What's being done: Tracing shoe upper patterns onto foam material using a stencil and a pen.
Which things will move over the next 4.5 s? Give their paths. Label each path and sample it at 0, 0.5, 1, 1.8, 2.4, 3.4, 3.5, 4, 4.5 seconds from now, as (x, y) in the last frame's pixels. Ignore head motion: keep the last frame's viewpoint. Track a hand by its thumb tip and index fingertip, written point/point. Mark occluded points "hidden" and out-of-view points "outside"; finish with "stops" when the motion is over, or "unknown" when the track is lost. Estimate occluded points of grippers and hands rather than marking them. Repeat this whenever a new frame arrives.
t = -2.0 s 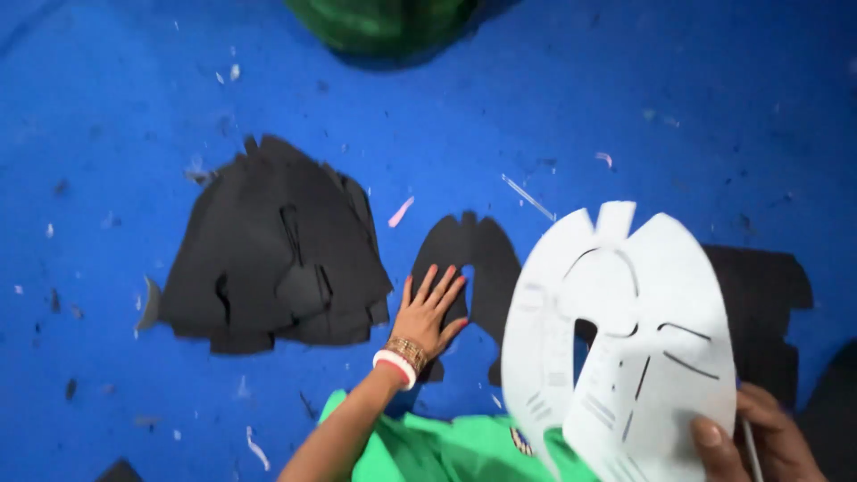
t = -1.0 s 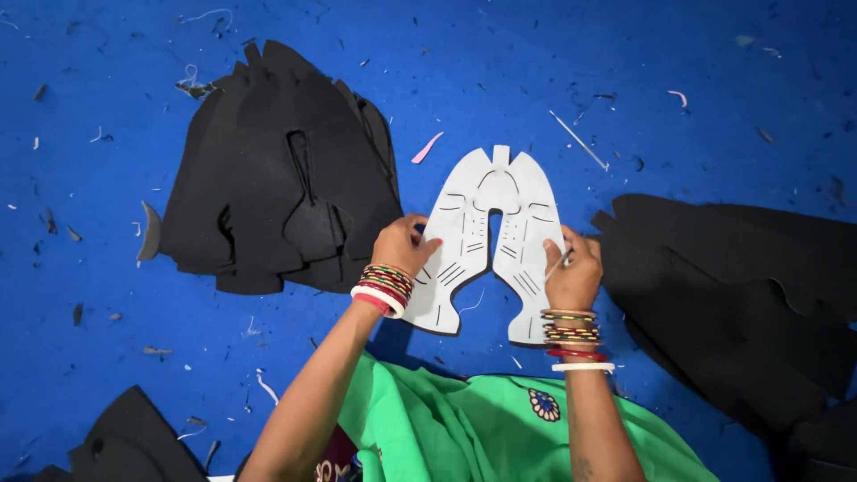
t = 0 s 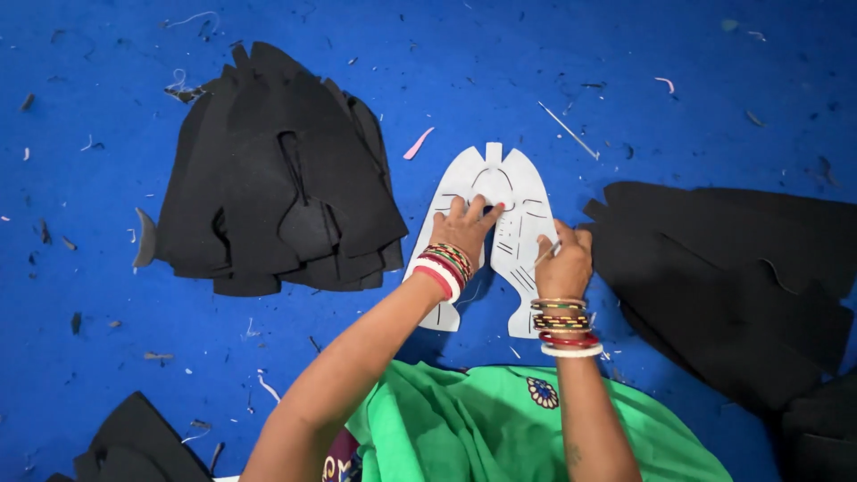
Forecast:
thin pen: (549, 252) (557, 270) (546, 245) (528, 202) (529, 194) (543, 190) (553, 182) (540, 164) (524, 168)
left hand: (467, 244)/(500, 202) (483, 247)/(500, 205) (496, 265)/(498, 205) stops
right hand: (543, 239)/(555, 224) (544, 258)/(563, 242) (567, 262)/(570, 245) (507, 210)/(509, 203) (516, 205)/(517, 200) (528, 201)/(530, 195) (533, 196)/(536, 192) (509, 175)/(514, 172) (508, 178)/(510, 174)

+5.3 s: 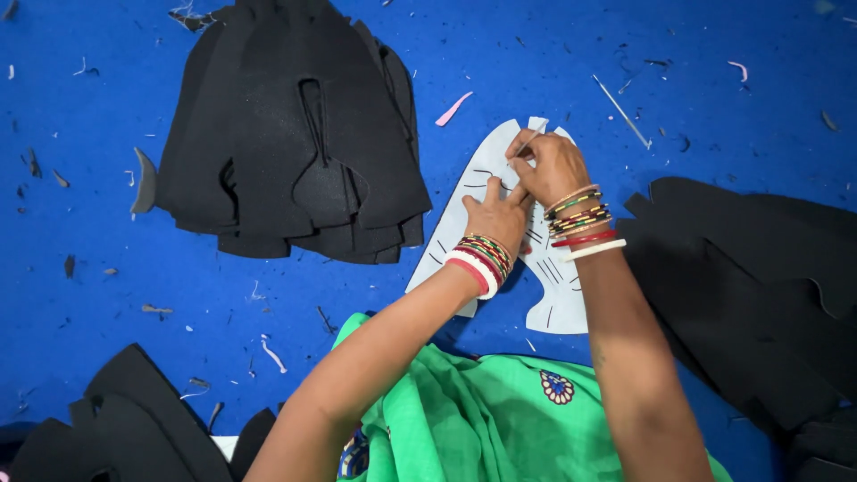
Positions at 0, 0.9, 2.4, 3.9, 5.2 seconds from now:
white shoe upper stencil: (522, 212) (518, 220) (519, 216) hidden (797, 385)
thin pen: (528, 142) (533, 162) (503, 153) hidden outside
black foam shoe upper: (316, 114) (316, 114) (316, 114) (332, 116) (541, 217)
left hand: (526, 249)/(527, 192) (517, 271)/(497, 210) (515, 271)/(493, 216) (246, 115)/(222, 78) (530, 162)/(522, 132)
right hand: (515, 156)/(517, 149) (507, 179)/(510, 172) (480, 170)/(481, 164) unknown

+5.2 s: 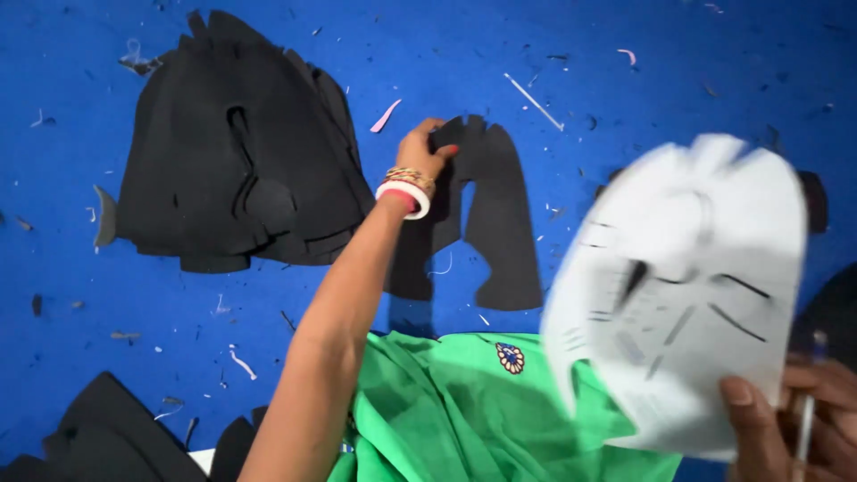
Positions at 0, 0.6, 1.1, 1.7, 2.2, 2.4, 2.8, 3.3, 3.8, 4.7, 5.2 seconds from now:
white shoe upper stencil: (676, 295) (460, 187) (463, 186) (464, 187) stops
thin pen: (805, 426) (525, 215) (523, 215) (523, 215) (529, 212) (529, 223) (532, 259) hidden hidden (507, 164) (539, 154)
black foam shoe upper: (471, 198) (484, 285) (484, 285) hidden hidden hidden hidden hidden hidden hidden hidden
left hand: (455, 151)/(444, 125) (415, 198)/(405, 169) (411, 194)/(403, 166) (412, 186)/(421, 150) (451, 198)/(472, 164) (473, 225)/(473, 166) stops
right hand: (813, 384)/(833, 382) (509, 195)/(524, 185) (514, 196)/(528, 184) (510, 201)/(525, 192) (512, 201)/(528, 193) (518, 211)/(535, 196) (477, 277)/(529, 246) (474, 288)/(500, 264) (529, 252)/(529, 234) (483, 173)/(487, 169) (510, 162)/(514, 159)

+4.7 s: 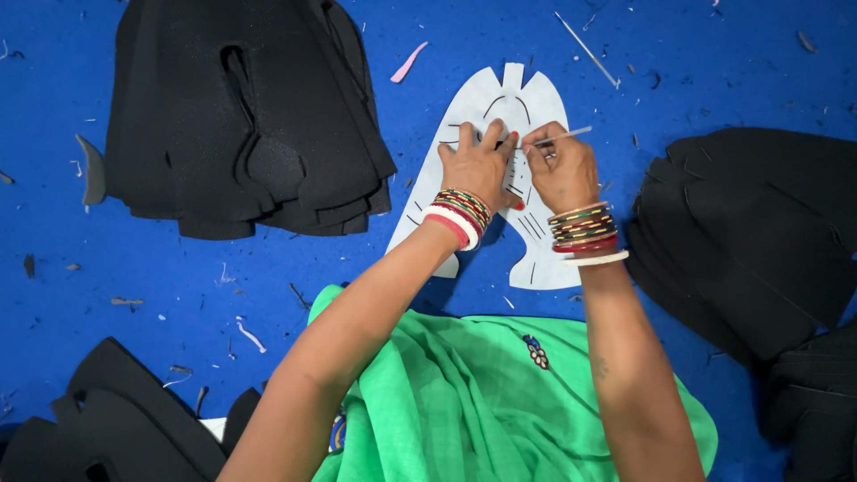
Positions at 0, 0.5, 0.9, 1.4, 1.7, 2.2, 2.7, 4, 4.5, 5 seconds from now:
thin pen: (557, 137) (596, 127) (574, 125) (580, 100) (551, 84) (554, 98) (504, 89) (479, 109) (492, 112) (498, 118)
left hand: (514, 207)/(511, 136) (515, 210)/(511, 136) (514, 207)/(512, 135) (512, 205)/(510, 135) (514, 205)/(508, 133) (513, 202)/(510, 132) (509, 197)/(509, 137) (440, 209)/(446, 193) stops
right hand: (527, 146)/(531, 142) (560, 134)/(565, 130) (549, 137)/(552, 132) (546, 110)/(551, 107) (523, 94)/(527, 91) (521, 110)/(527, 106) (490, 111)/(490, 103) (452, 124)/(453, 121) (476, 132)/(475, 128) (481, 131)/(479, 127)

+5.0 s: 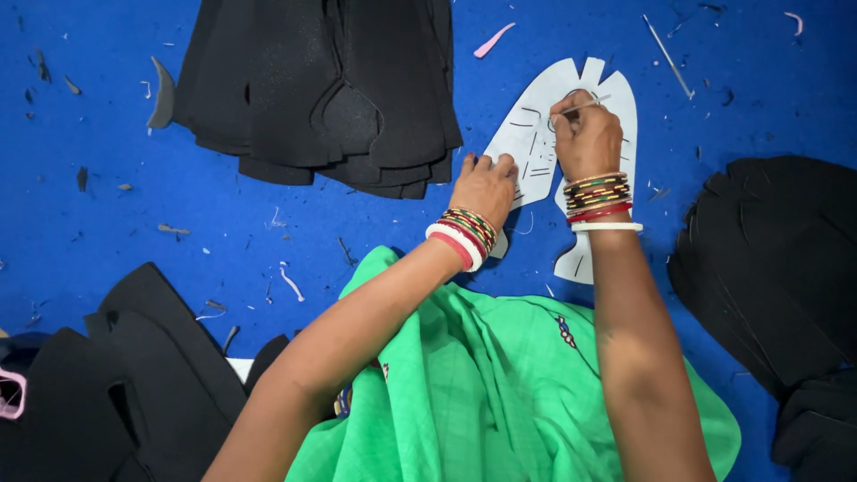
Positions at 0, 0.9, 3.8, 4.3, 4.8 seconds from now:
white shoe upper stencil: (565, 158) (571, 154) hidden hidden (832, 124)
black foam shoe upper: (335, 54) (335, 54) (832, 261) (590, 211) (587, 161)
left hand: (504, 188)/(508, 172) (497, 186)/(512, 169) (796, 269)/(792, 266) (576, 211)/(569, 150) (575, 190)/(597, 152)
right hand: (560, 116)/(559, 112) (620, 172)/(649, 167) unknown

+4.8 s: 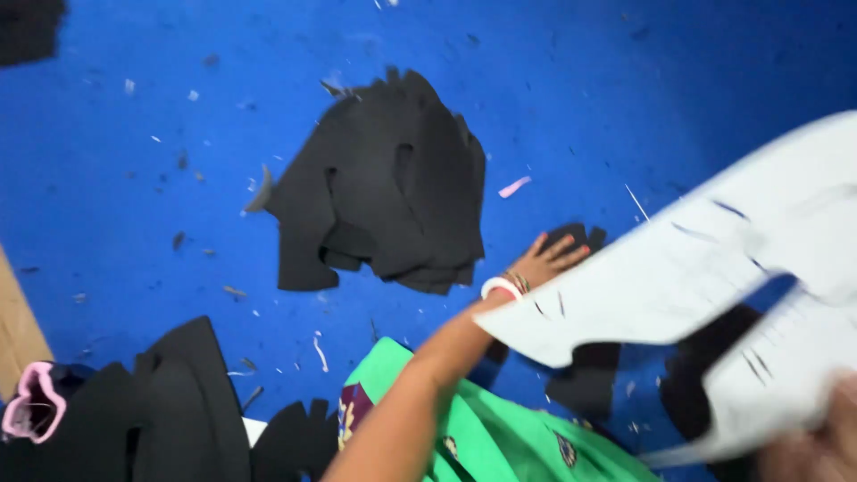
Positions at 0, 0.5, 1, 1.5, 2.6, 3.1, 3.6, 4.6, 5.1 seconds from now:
white shoe upper stencil: (750, 268) (564, 303) stops
thin pen: hidden (629, 341) (624, 347) (614, 346) (640, 322) (636, 328) (620, 405) hidden hidden
black foam shoe upper: (578, 274) (581, 355) (581, 355) (581, 355) (581, 355) hidden hidden hidden hidden
left hand: (572, 304)/(591, 275) (530, 270)/(533, 256) (534, 342)/(528, 267) (550, 318)/(544, 266) (572, 341)/(577, 287) (568, 343)/(577, 289) (568, 342)/(578, 288) (572, 350)/(578, 287) (570, 356)/(576, 286)
right hand: (787, 373)/(789, 361) (613, 326)/(629, 323) (612, 327)/(626, 318) (608, 329)/(624, 319) (629, 327)/(637, 315) (611, 312)/(609, 304) (603, 387)/(622, 381) (554, 400)/(610, 390) (606, 385)/(621, 366)

